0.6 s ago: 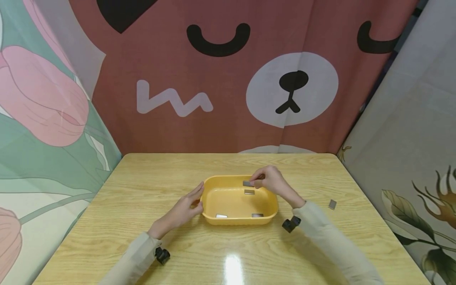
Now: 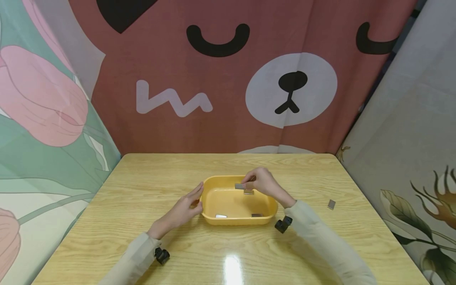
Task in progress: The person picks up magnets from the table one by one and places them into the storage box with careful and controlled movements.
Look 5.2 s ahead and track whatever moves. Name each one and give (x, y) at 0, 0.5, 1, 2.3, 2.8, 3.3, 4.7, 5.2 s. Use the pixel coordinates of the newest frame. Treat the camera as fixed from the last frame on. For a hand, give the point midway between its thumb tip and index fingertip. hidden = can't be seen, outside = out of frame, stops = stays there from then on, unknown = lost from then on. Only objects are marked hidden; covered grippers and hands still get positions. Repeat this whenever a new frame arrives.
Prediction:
small silver rectangular magnet: (240, 187) (234, 189) (229, 190) (224, 194) stops
right hand: (244, 186) (239, 188) (233, 189) (227, 192) stops

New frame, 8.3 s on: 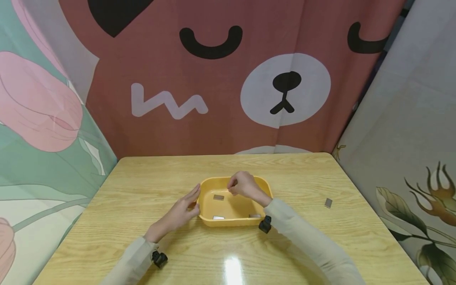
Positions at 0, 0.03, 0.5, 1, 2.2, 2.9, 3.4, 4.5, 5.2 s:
right hand: (230, 190) (231, 190) (234, 190) (237, 191) (251, 192) (262, 192) (268, 191) (285, 191) (295, 191)

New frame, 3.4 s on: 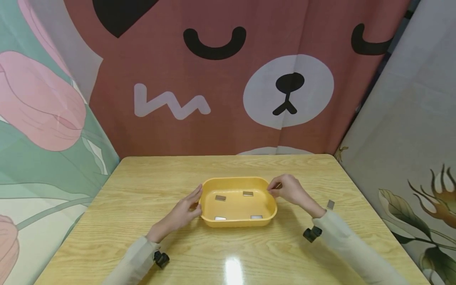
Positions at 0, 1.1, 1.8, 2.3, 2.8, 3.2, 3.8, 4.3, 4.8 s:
right hand: (270, 191) (287, 192) (297, 193) (307, 196) (314, 198) (319, 200) (329, 203) (332, 205) (332, 206)

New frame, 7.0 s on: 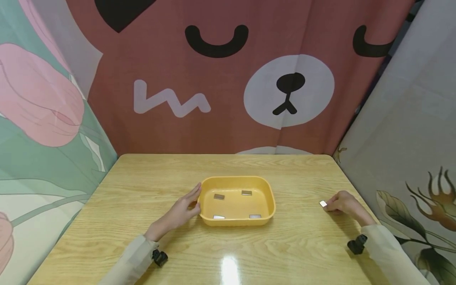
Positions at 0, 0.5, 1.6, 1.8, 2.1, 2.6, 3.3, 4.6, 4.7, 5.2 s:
small silver rectangular magnet: (324, 204) (324, 204) (318, 203) (317, 203) (315, 203) (306, 201) (298, 197) (282, 190) (280, 190) (271, 191)
right hand: (329, 209) (329, 209) (325, 206) (323, 205) (321, 204) (313, 201) (303, 197) (288, 189) (286, 189) (276, 190)

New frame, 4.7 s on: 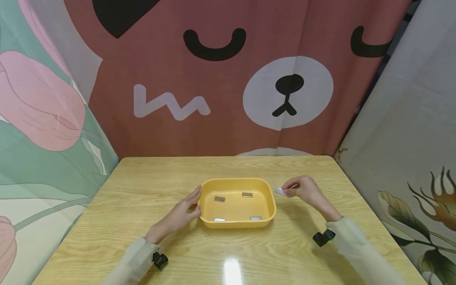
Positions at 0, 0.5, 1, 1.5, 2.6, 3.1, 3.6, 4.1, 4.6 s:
small silver rectangular magnet: (280, 192) (271, 193) (265, 194) (257, 197) (244, 201) (240, 206) (235, 207) stops
right hand: (286, 190) (276, 191) (270, 192) (261, 195) (248, 200) (244, 203) (240, 206) stops

